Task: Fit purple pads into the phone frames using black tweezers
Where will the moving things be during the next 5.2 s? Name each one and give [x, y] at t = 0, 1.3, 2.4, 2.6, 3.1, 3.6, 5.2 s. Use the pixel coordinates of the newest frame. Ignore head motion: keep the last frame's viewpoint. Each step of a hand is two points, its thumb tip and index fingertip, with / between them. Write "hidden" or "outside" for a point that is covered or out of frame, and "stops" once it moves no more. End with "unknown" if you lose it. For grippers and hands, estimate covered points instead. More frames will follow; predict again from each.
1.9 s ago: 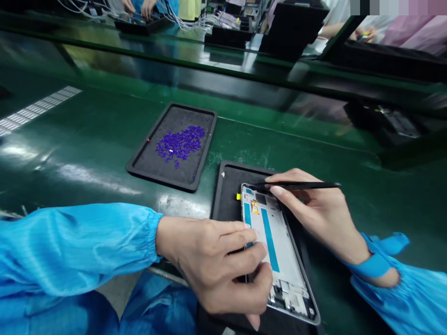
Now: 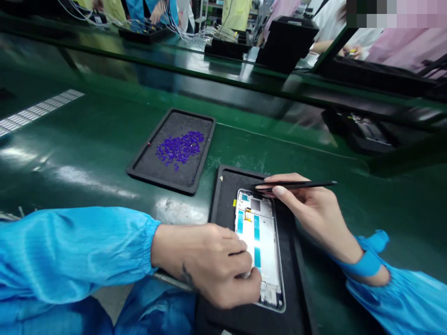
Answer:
black tweezers: [295, 185] [393, 250] hidden hidden outside [350, 172] hidden
black phone tray: [253, 251] [246, 113] [203, 91] stops
silver phone frame with blue strips: [258, 247] [237, 111] [204, 89] stops
black phone tray: [360, 131] [360, 131] [371, 128] [366, 127] [313, 165] [274, 292] [261, 269]
silver phone frame with blue strips: [367, 130] [367, 130] [383, 124] [378, 123] [331, 159] [298, 305] [271, 274]
left hand: [254, 285]/[251, 268] [239, 135]/[241, 126] [358, 153]/[363, 143] [345, 147]/[347, 137] [282, 180]/[281, 170] outside/[222, 308] [166, 151]/[165, 154]
right hand: [271, 184]/[262, 188] [368, 245]/[331, 227] [289, 310]/[275, 298] [294, 311]/[278, 293] outside [332, 171]/[311, 164] unknown

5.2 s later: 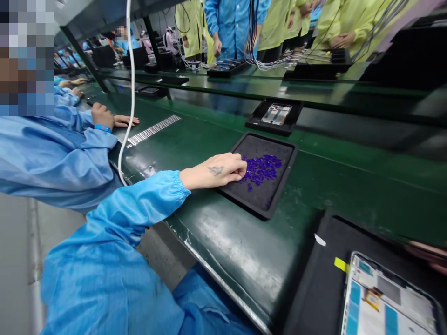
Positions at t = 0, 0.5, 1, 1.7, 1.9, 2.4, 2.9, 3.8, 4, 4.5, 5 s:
silver phone frame with blue strips: [388, 307] [388, 307] [388, 307] [388, 307] [388, 307] [388, 307] [388, 307] [388, 307] [388, 307] [388, 307] outside
left hand: [241, 175]/[239, 178] [243, 178]/[239, 180] [293, 192]/[293, 194] [367, 277]/[374, 281] [363, 275]/[374, 280] [364, 278]/[374, 285] [364, 282]/[374, 289] [371, 282]/[378, 285] [370, 282]/[378, 285] outside outside

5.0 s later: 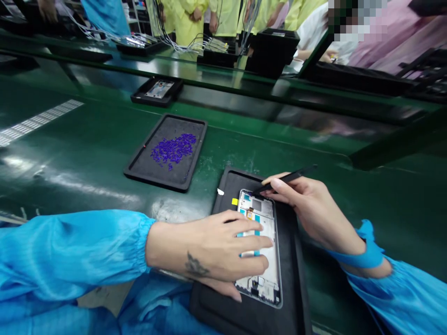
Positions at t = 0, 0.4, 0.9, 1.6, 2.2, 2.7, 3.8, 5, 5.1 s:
black tweezers: [283, 180] [289, 181] [287, 182] [291, 184] [288, 187] [289, 188] [287, 189] [357, 165] [370, 164]
silver phone frame with blue strips: [258, 248] [273, 247] [273, 247] [273, 248] [273, 248] [273, 248] [273, 248] [253, 243] [255, 236]
left hand: [248, 311]/[255, 260] [273, 303]/[258, 254] [277, 313]/[259, 253] [277, 311]/[260, 252] [273, 322]/[259, 254] [272, 313]/[259, 254] [272, 318]/[259, 254] [219, 325]/[209, 313] [222, 310]/[214, 298]
right hand: [268, 179]/[262, 182] [269, 181]/[264, 185] [267, 184]/[262, 189] [271, 185]/[262, 191] [267, 186]/[260, 192] [268, 187]/[261, 191] [268, 189]/[260, 191] [336, 157]/[318, 158] [352, 157]/[329, 158]

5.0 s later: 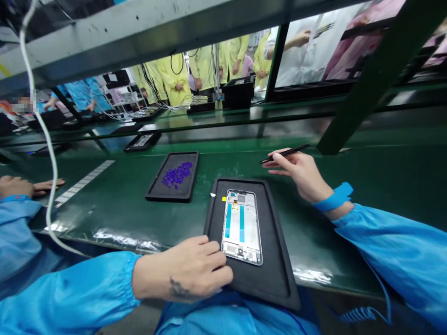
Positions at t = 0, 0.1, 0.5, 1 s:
black tweezers: [286, 154] [292, 151] [303, 166] [273, 234]
black phone tray: [246, 237] [248, 232] [251, 167] [259, 135]
silver phone frame with blue strips: [242, 225] [243, 221] [250, 164] [259, 132]
left hand: [224, 287]/[215, 279] [226, 279]/[219, 270] [238, 192]/[238, 186] [252, 151]/[253, 144]
right hand: [270, 152]/[268, 156] [276, 150]/[274, 154] [285, 166]/[277, 165] [267, 230]/[255, 230]

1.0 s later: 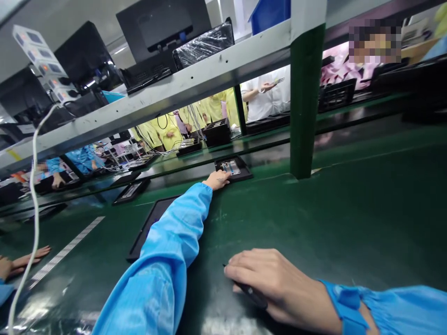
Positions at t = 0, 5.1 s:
black tweezers: [246, 288] [220, 220]
black phone tray: [233, 169] [184, 180]
silver phone frame with blue strips: [231, 167] [185, 179]
right hand: [237, 284]/[228, 285] [209, 221]/[212, 225]

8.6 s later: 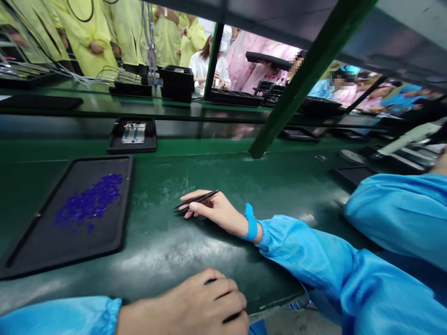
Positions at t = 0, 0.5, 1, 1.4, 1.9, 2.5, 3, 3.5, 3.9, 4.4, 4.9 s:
left hand: [240, 316]/[246, 313] [227, 325]/[240, 310] [226, 315]/[238, 296] [231, 309]/[232, 283] [230, 290]/[231, 270] [229, 295]/[232, 273] stops
right hand: [188, 205]/[181, 200] [186, 200]/[184, 199] [182, 201]/[181, 198] [179, 206]/[179, 199] [183, 207]/[182, 200] [192, 198]/[188, 197] [192, 198]/[189, 198] [192, 200]/[189, 201] stops

